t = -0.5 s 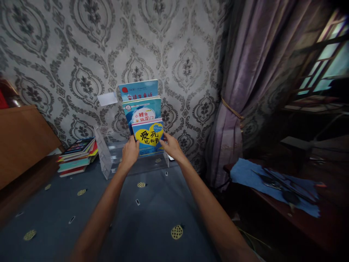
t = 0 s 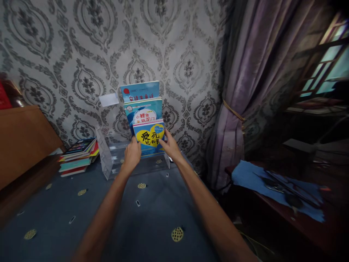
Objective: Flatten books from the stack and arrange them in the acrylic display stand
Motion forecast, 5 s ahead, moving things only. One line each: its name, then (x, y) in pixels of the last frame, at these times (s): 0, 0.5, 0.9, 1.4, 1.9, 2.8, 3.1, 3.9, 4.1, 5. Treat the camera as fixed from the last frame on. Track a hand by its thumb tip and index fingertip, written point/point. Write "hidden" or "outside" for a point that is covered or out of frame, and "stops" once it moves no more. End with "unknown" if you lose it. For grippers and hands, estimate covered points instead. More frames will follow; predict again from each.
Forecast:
left hand: (139, 142)/(138, 140) (138, 142)/(138, 140) (139, 143)/(138, 138) (135, 154)/(136, 146) (133, 176)/(139, 168) (134, 148)/(130, 136) (138, 139)/(133, 126) (138, 138)/(135, 126) (135, 143)/(134, 131) (88, 152)/(78, 148)
right hand: (159, 139)/(162, 126) (158, 142)/(160, 127) (158, 142)/(162, 128) (161, 139)/(166, 128) (142, 176)/(138, 172) (163, 130)/(167, 125) (160, 125)/(162, 120) (159, 126)/(161, 120) (161, 128)/(165, 122) (128, 193)/(125, 196)

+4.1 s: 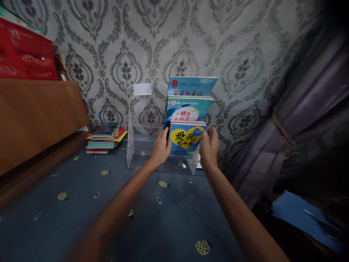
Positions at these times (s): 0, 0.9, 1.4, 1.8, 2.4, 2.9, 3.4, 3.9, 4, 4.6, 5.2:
black book with colorful pictures: (104, 130) (106, 130) (105, 132) (104, 131) (102, 134) (100, 137) (95, 132) (86, 134) (84, 140) (109, 180) (125, 195)
left hand: (168, 141)/(169, 128) (113, 137)/(105, 130) (109, 138)/(105, 132) (102, 138)/(103, 138) (99, 142)/(104, 135) (99, 144)/(103, 138) (97, 135)/(96, 132) (83, 142)/(80, 139) (80, 148)/(76, 145) (118, 192)/(115, 190) (112, 186)/(109, 184)
right hand: (204, 132)/(207, 126) (152, 189)/(147, 191) (152, 189)/(147, 191) (152, 190)/(147, 191) (152, 190)/(147, 191) (152, 190)/(147, 191) (152, 190)/(147, 191) (152, 190)/(147, 191) (151, 190)/(147, 192) (151, 191)/(146, 191) (153, 190)/(148, 189)

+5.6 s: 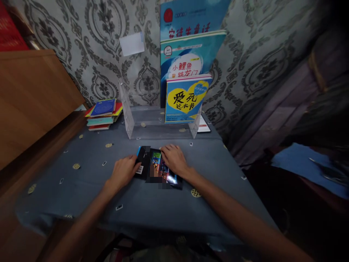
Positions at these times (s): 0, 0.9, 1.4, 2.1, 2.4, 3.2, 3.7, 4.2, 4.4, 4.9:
black book with colorful pictures: (158, 167) (160, 167) (160, 167) (159, 161) (160, 158) stops
left hand: (138, 162)/(135, 162) (148, 154)/(151, 150) (148, 154)/(150, 150) (148, 156)/(147, 156) (148, 154)/(149, 153) (147, 143)/(151, 141) (141, 143)/(149, 139) stops
right hand: (162, 152)/(160, 154) (170, 163)/(164, 156) (175, 193)/(172, 167) (177, 151)/(172, 148) (175, 147)/(169, 145) (168, 152)/(165, 145) (148, 156)/(144, 150) (145, 165)/(139, 161) (145, 173)/(138, 168) (145, 183)/(136, 178)

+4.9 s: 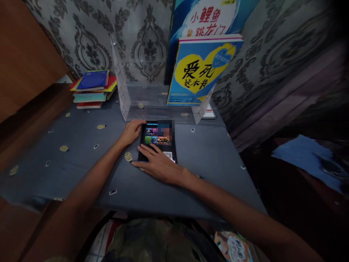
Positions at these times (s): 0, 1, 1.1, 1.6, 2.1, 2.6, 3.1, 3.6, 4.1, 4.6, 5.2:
black book with colorful pictures: (158, 141) (165, 150) (164, 151) (163, 151) (157, 135) stops
left hand: (140, 126)/(147, 123) (147, 129)/(146, 133) (147, 129)/(143, 136) (158, 135)/(157, 133) (149, 126)/(147, 125) (166, 129)/(169, 127) (168, 130)/(171, 126) (168, 130)/(171, 126) (166, 130)/(167, 124) (160, 130)/(157, 124) (152, 126)/(148, 125)
right hand: (141, 168)/(132, 163) (154, 188)/(152, 186) (157, 190)/(157, 189) (175, 179)/(163, 180) (178, 154)/(165, 153) (176, 145)/(168, 141) (183, 129)/(173, 125) (191, 153)/(180, 152) (188, 158)/(178, 153) stops

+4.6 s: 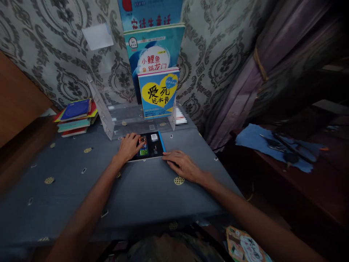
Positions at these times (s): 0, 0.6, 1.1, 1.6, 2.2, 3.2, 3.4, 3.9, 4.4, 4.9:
black book with colorful pictures: (143, 146) (142, 148) (143, 156) (147, 155) (148, 153) (148, 153) (148, 153) (146, 154) (132, 158) (132, 156)
left hand: (143, 142)/(141, 138) (135, 140)/(132, 140) (133, 148)/(129, 149) (135, 152)/(134, 147) (146, 140)/(146, 139) (147, 139)/(148, 136) (147, 139)/(148, 137) (148, 140)/(148, 137) (154, 154)/(150, 149) (155, 154)/(150, 152)
right hand: (168, 162)/(160, 160) (169, 162)/(161, 160) (170, 159)/(161, 155) (162, 146)/(155, 141) (160, 139)/(154, 134) (164, 146)/(155, 141) (166, 152)/(157, 148) (165, 165)/(156, 161) (147, 187)/(139, 187) (162, 144)/(156, 140)

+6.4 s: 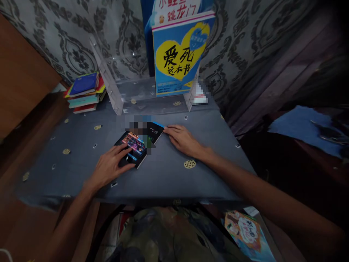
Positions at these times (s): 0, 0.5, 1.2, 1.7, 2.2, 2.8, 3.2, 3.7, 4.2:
black book with colorful pictures: (138, 141) (138, 143) (137, 144) (139, 142) (142, 141) (140, 144) (145, 137) (153, 116) (154, 115)
left hand: (134, 162)/(132, 148) (137, 167)/(138, 157) (134, 164)/(138, 158) (133, 148)/(135, 144) (135, 130)/(135, 125) (135, 127)/(132, 128) (135, 119)/(133, 120) (132, 109)/(135, 107) (135, 116)/(140, 112)
right hand: (170, 136)/(160, 132) (151, 148)/(143, 145) (149, 156)/(139, 157) (147, 168)/(139, 168) (159, 138)/(157, 130) (160, 139)/(157, 129) (163, 132)/(163, 123) (175, 121)/(169, 120) (176, 119)/(169, 118)

